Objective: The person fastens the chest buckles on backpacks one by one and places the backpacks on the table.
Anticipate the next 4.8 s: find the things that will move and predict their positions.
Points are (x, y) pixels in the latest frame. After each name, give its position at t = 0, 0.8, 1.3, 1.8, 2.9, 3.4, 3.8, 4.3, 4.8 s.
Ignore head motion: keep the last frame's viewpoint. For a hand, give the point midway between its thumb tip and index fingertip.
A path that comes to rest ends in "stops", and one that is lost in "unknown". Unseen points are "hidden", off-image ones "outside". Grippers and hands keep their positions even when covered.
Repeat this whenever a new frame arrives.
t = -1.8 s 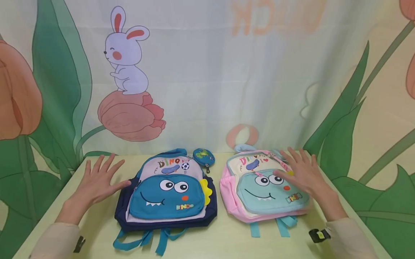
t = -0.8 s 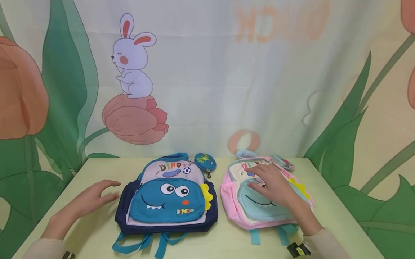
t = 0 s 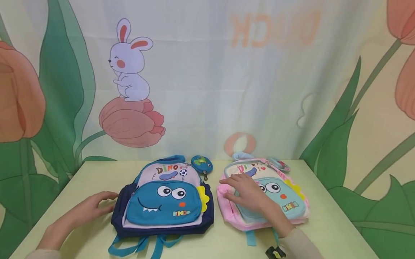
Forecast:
navy and teal dinosaur backpack: (163, 199) (163, 199) (163, 197) (163, 197) (162, 195) (162, 193) (161, 190) (163, 189) (164, 187)
left hand: (126, 196) (128, 198) (128, 198) (128, 194) (128, 177) (130, 169) (130, 162) (136, 157) (140, 155)
right hand: (221, 183) (208, 191) (204, 193) (200, 197) (199, 199) (197, 200) (195, 203) (193, 204) (188, 203)

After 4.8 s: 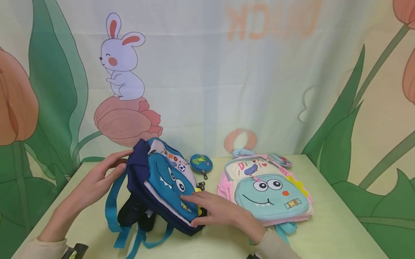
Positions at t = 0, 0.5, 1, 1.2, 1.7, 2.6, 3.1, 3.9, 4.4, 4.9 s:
navy and teal dinosaur backpack: (162, 187) (165, 185) (166, 184) (167, 184) (169, 184) (172, 184) (171, 185) (180, 185) (184, 186) (188, 185)
left hand: (136, 156) (146, 157) (158, 159) (160, 158) (168, 156) (181, 154) (184, 155) (202, 157) (204, 157) (210, 162)
right hand: (187, 203) (188, 200) (187, 199) (185, 200) (180, 200) (181, 189) (179, 190) (193, 188) (209, 171) (212, 166)

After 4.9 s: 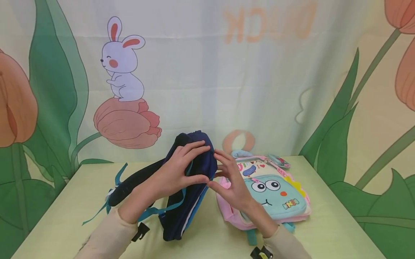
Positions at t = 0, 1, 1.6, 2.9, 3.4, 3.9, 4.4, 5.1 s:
navy and teal dinosaur backpack: (187, 186) (192, 186) (194, 185) (198, 185) (197, 187) (193, 188) (185, 193) (174, 199)
left hand: (209, 162) (204, 169) (158, 168) (155, 194) (153, 195) (149, 194) (145, 193) (145, 193)
right hand: (211, 166) (217, 164) (222, 165) (232, 163) (233, 165) (232, 169) (226, 175) (214, 198)

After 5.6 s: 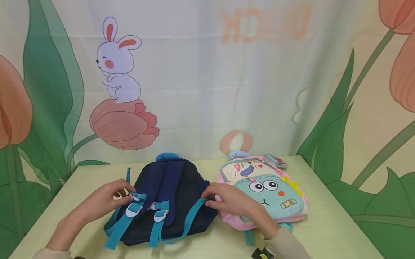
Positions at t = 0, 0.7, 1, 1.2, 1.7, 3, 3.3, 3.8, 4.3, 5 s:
left hand: (141, 191) (149, 187) (153, 183) (152, 186) (159, 193) (143, 180) (140, 181) (140, 182) stops
right hand: (205, 195) (194, 194) (191, 195) (188, 196) (182, 195) (166, 202) (160, 198) (157, 201) (157, 202) (161, 202)

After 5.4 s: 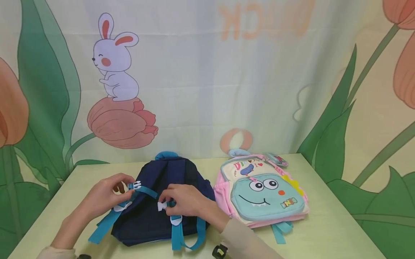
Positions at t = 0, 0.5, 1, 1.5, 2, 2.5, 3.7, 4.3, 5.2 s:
left hand: (140, 183) (140, 183) (147, 184) (152, 184) (157, 184) (156, 187) (161, 186) (169, 188) (186, 188)
right hand: (167, 199) (174, 190) (173, 186) (171, 184) (169, 183) (167, 185) (166, 186) (178, 182) (210, 173)

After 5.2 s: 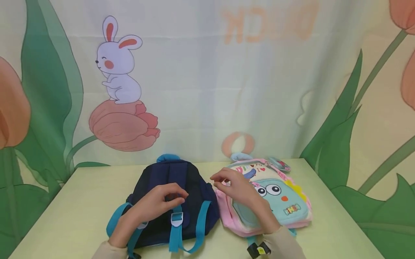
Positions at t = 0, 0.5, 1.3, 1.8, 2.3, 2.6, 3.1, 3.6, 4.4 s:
left hand: (188, 193) (199, 197) (230, 195) (238, 196) (240, 195) (238, 196) (238, 196) (240, 197) (243, 200)
right hand: (212, 177) (228, 173) (252, 170) (265, 170) (278, 174) (279, 175) (279, 179) (279, 178) (284, 169)

